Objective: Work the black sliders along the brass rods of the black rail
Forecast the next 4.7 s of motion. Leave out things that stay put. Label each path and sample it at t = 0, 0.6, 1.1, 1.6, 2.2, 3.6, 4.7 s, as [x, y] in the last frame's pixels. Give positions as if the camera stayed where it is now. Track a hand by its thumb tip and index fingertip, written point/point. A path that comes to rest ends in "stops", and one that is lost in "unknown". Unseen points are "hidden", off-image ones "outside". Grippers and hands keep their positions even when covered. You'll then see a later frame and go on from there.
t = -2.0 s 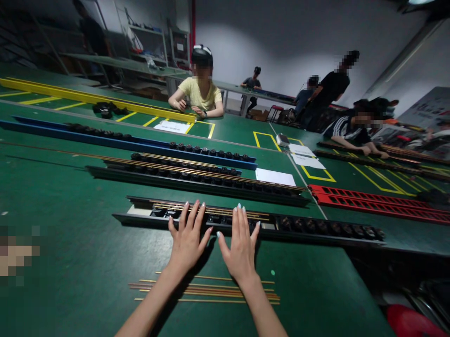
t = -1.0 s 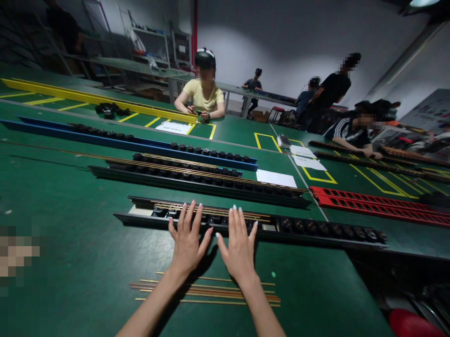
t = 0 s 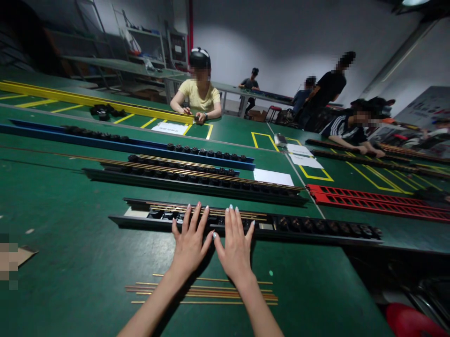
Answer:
right hand: [218, 232]/[227, 209] [219, 232]/[227, 210] [218, 232]/[227, 209] [223, 231]/[233, 209] [223, 230]/[235, 209] [230, 228]/[245, 208] [233, 226]/[247, 208]

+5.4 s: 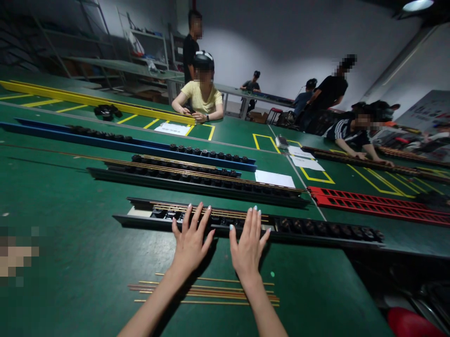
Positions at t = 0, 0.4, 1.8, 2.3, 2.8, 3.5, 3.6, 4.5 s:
right hand: [236, 226]/[251, 209] [236, 227]/[249, 209] [228, 229]/[243, 210] [222, 232]/[236, 210] [221, 232]/[235, 211] [220, 233]/[230, 210] stops

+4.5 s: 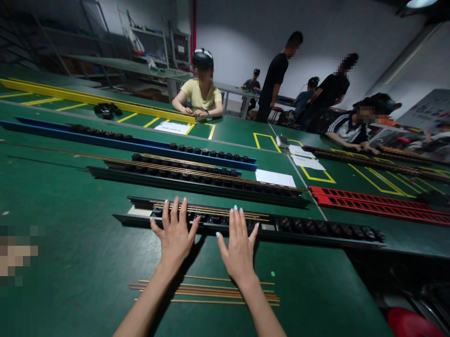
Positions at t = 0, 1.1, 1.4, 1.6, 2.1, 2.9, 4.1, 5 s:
left hand: [197, 217]/[186, 198] [184, 211]/[170, 196] [189, 214]/[177, 197] [190, 215]/[178, 197] [196, 218]/[189, 199] [207, 224]/[204, 204] [216, 228]/[214, 207] [215, 230]/[218, 210]

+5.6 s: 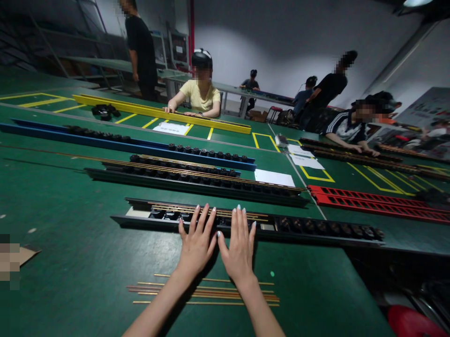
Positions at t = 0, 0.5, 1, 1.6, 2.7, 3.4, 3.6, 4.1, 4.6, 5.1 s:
right hand: [224, 233]/[236, 211] [227, 231]/[238, 210] [230, 231]/[240, 210] [232, 231]/[243, 210] [236, 229]/[247, 209] stops

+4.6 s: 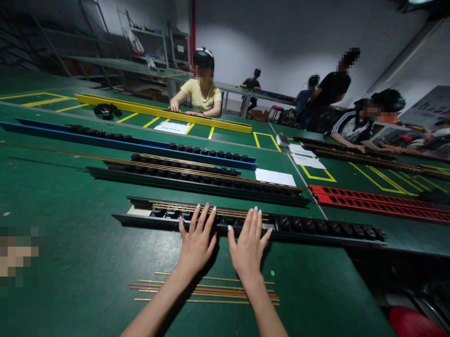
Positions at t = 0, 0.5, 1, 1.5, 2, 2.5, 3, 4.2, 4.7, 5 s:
right hand: [235, 226]/[252, 209] [234, 226]/[249, 208] [231, 228]/[244, 208] [228, 229]/[241, 208] [224, 230]/[237, 208] [219, 233]/[232, 210] [217, 236]/[228, 211] unknown

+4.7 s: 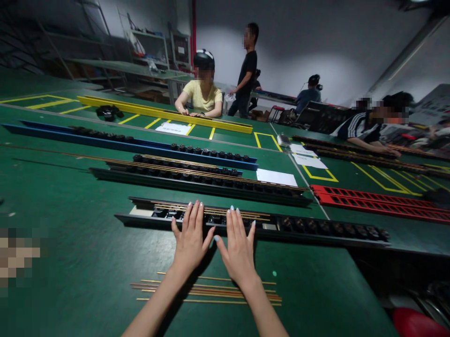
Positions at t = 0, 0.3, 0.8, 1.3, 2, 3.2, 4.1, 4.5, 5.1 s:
left hand: [210, 226]/[202, 204] [208, 224]/[200, 203] [198, 220]/[187, 200] [196, 219]/[184, 200] [189, 215]/[175, 199] [202, 221]/[192, 201] [210, 226]/[205, 206] [212, 229]/[213, 209] [215, 231]/[218, 210]

